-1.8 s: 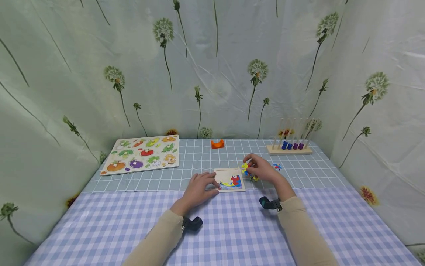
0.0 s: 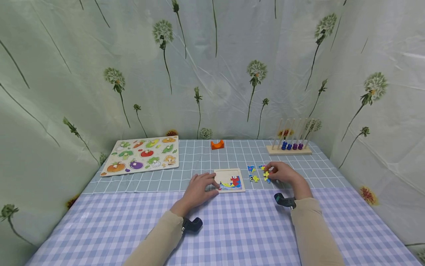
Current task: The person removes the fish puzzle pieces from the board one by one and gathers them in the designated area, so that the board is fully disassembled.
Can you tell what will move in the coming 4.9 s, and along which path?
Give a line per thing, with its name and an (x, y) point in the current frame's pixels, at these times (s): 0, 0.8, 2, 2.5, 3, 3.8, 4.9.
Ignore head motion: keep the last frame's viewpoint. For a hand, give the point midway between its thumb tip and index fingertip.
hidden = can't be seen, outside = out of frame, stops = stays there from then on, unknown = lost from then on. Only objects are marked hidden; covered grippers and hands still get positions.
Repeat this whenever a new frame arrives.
mostly red puzzle piece: (235, 180) (235, 180) (233, 180) (233, 180) (233, 180) (234, 180) (244, 172)
right hand: (266, 175) (253, 172) (230, 182) (230, 182) (230, 179) (231, 179) (243, 170)

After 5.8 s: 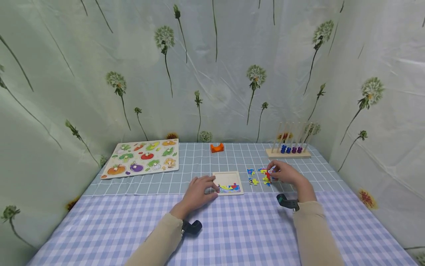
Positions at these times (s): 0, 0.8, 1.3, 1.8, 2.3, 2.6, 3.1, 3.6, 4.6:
mostly red puzzle piece: (268, 174) (278, 179) stops
right hand: (268, 175) (279, 179) (278, 180) (279, 180) (279, 177) (276, 172) (261, 166) (238, 172) (218, 188)

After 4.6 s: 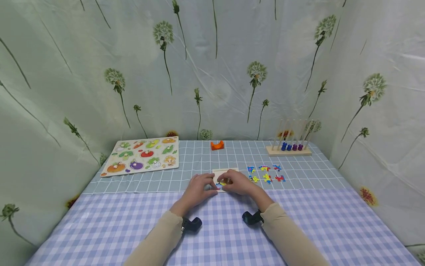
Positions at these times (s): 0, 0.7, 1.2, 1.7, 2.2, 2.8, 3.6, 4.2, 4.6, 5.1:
light blue multicolored corner puzzle piece: (220, 185) (220, 184) (222, 183) (224, 181) (239, 179) (252, 185) (256, 190) stops
right hand: (218, 186) (218, 185) (222, 183) (223, 180) (239, 177) (251, 185) (255, 189) (247, 183) (232, 183) (224, 187)

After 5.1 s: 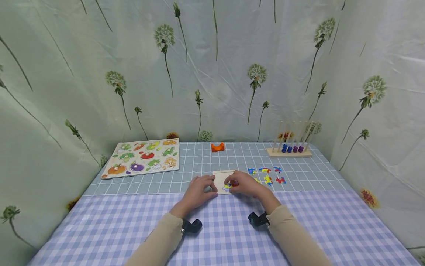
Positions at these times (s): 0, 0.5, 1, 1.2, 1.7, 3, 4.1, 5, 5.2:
yellow and light blue edge puzzle piece: (228, 187) (228, 187) (228, 186) (228, 186) (229, 186) (258, 182) (272, 191) stops
right hand: (225, 189) (226, 188) (226, 188) (226, 188) (228, 186) (260, 184) (271, 192) (267, 187) (262, 184)

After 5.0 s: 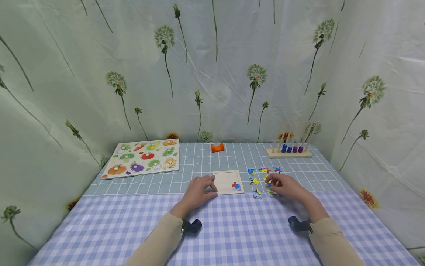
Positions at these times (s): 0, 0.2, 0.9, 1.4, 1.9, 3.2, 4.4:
red and blue corner puzzle piece: (236, 186) (236, 186) (236, 186) (237, 186) (237, 186) (242, 179) (281, 183)
right hand: (267, 187) (261, 185) (236, 184) (233, 188) (233, 189) (238, 182) (278, 182)

